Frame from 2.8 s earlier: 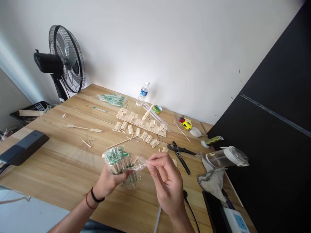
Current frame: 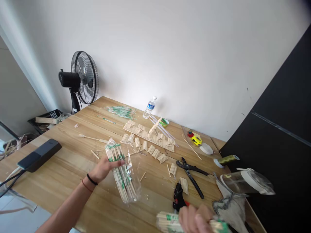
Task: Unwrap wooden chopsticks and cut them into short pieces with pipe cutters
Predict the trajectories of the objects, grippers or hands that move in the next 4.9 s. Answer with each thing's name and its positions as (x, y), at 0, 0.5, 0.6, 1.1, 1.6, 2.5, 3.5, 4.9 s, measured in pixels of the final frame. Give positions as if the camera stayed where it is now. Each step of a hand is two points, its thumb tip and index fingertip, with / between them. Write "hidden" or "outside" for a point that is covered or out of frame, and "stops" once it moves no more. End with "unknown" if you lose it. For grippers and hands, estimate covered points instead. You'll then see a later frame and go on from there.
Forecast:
clear plastic bag of wrapped chopsticks: (122, 172) (98, 119) (98, 119) (98, 122) stops
bundle of wooden chopsticks: hidden hidden hidden (152, 181) (140, 166) (143, 164) (142, 160) (128, 187)
left hand: (124, 162)/(121, 161) (97, 111)/(98, 112) unknown

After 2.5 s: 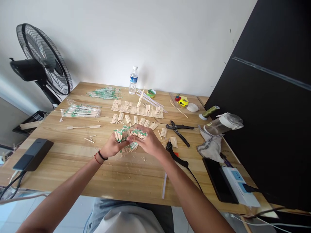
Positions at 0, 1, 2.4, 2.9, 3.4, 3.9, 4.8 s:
bundle of wooden chopsticks: (131, 136) (131, 133) (123, 157) (131, 151) (132, 148) (131, 148) (127, 147)
bunch of chopsticks in green-printed wrappers: hidden hidden (109, 151) (96, 155) (94, 154) (90, 156) (90, 156)
left hand: (133, 141)/(134, 139) (131, 136)/(132, 135) (120, 143)/(116, 149) (108, 146)/(105, 149) (109, 148)/(107, 136) (129, 149)/(130, 151) (130, 152)/(131, 155)
right hand: (126, 137)/(130, 138) (128, 133)/(127, 138) (121, 140)/(121, 144) (129, 135)/(134, 141) (124, 143)/(126, 148) (124, 148)/(130, 147) (119, 150)/(129, 150)

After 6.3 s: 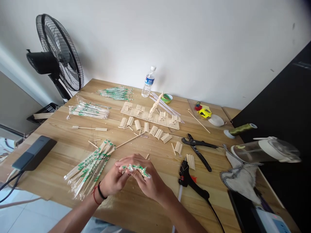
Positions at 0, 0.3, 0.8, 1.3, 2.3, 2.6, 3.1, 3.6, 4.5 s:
bundle of wooden chopsticks: (135, 172) (137, 178) (145, 175) (138, 170) (145, 181) (135, 181) (136, 186) (144, 209) (155, 210)
left hand: (132, 170)/(139, 170) (132, 176)/(140, 172) (136, 172)/(143, 169) (130, 181)/(133, 159) (146, 184)/(155, 177) (154, 205)/(159, 203) (148, 195)/(148, 199) unknown
right hand: (126, 171)/(115, 172) (128, 175)/(117, 176) (133, 171)/(121, 171) (130, 169)/(121, 162) (130, 175)/(121, 170) (124, 183)/(117, 169) (142, 209)/(138, 167) (132, 222)/(115, 198) (172, 177)/(168, 197)

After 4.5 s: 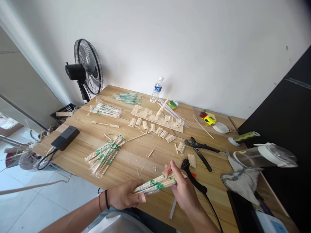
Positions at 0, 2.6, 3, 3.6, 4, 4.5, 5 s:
bundle of wooden chopsticks: (158, 184) hidden (203, 166) (166, 162) (141, 142) (147, 150) (152, 163)
left hand: (147, 199)/(146, 198) (122, 94)/(121, 90) (124, 101)/(122, 95) (113, 157)/(110, 142) (106, 147)/(106, 144) (99, 139)/(100, 141) (106, 130)/(108, 133)

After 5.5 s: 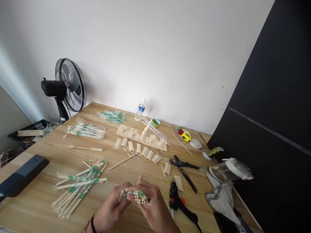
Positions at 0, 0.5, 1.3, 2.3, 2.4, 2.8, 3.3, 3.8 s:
bundle of wooden chopsticks: (140, 198) (140, 206) (137, 211) (137, 195) (137, 198) (133, 199) (138, 200) (152, 180)
left hand: (135, 195)/(135, 203) (134, 203)/(130, 210) (131, 202)/(140, 206) (134, 196)/(134, 204) (133, 196)/(135, 204) (131, 196)/(134, 205) (141, 209)/(140, 229) (144, 195)/(143, 209)
right hand: (127, 194)/(124, 196) (126, 201)/(122, 195) (130, 201)/(119, 203) (128, 192)/(121, 195) (127, 194)/(120, 198) (126, 195)/(118, 201) (138, 185)/(132, 197) (154, 165)/(148, 174)

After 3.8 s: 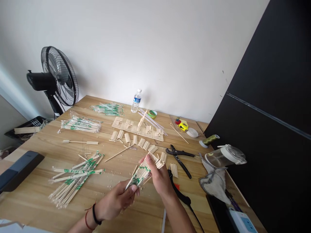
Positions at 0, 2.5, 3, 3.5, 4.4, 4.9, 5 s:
bundle of wooden chopsticks: (145, 170) hidden hidden (163, 193) (136, 186) (132, 186) (131, 188)
bunch of chopsticks in green-printed wrappers: (77, 178) (77, 178) (78, 172) (85, 162) (114, 185) (111, 187) (110, 187)
left hand: (137, 184)/(137, 196) (92, 172)/(91, 155) (81, 174)/(85, 170) (88, 170)/(90, 171) (125, 190)/(129, 188) (124, 187)/(123, 193) (123, 187)/(122, 195)

